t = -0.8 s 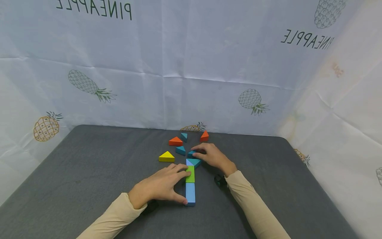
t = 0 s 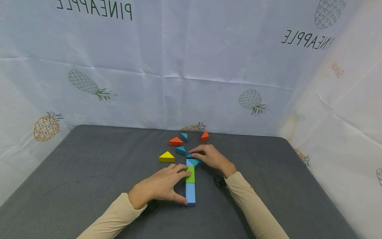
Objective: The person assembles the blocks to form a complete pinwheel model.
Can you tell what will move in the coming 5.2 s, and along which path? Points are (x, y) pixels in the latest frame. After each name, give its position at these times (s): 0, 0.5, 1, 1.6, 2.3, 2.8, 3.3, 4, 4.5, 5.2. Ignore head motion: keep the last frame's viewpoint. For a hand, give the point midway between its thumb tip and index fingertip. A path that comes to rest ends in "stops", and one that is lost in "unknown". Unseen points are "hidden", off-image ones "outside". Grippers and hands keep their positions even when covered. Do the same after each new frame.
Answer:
right hand: (190, 156) (190, 157) (190, 158) (190, 157) (189, 160) (189, 160) (190, 157) (195, 150) (198, 145) (201, 140)

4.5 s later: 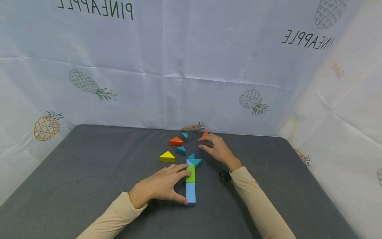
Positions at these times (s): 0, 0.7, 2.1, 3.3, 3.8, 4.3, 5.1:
orange triangular block: (205, 134) (205, 138) (205, 136) (205, 137) (204, 139) (201, 141) (196, 145)
right hand: (199, 145) (202, 140) (201, 137) (201, 140) (200, 141) (197, 143) (193, 144)

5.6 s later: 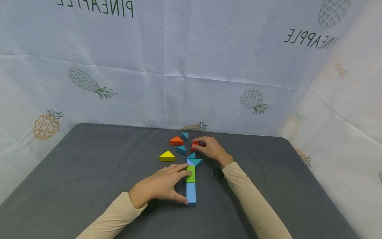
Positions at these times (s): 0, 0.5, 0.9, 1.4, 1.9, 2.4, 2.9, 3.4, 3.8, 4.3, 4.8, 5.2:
orange triangular block: (194, 146) (193, 147) (193, 147) (191, 149) (190, 150) stops

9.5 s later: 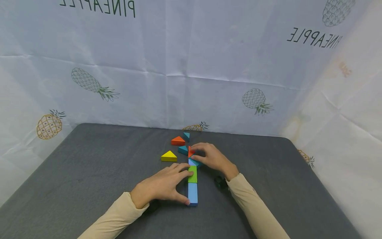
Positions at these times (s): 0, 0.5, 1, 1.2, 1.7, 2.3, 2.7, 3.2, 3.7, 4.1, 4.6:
left hand: (192, 190) (192, 190) (190, 184) (187, 177) (182, 165) (183, 154) (185, 152) (185, 151) (184, 152) stops

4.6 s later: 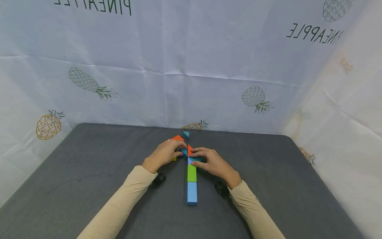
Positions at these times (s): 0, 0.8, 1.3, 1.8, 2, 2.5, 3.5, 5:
yellow triangular block: (174, 159) (174, 159) (174, 159) (174, 159) (174, 159) (171, 156) (176, 157) (181, 155)
left hand: (185, 154) (184, 155) (181, 150) (179, 151) (176, 152) (171, 157) (174, 158) (181, 156)

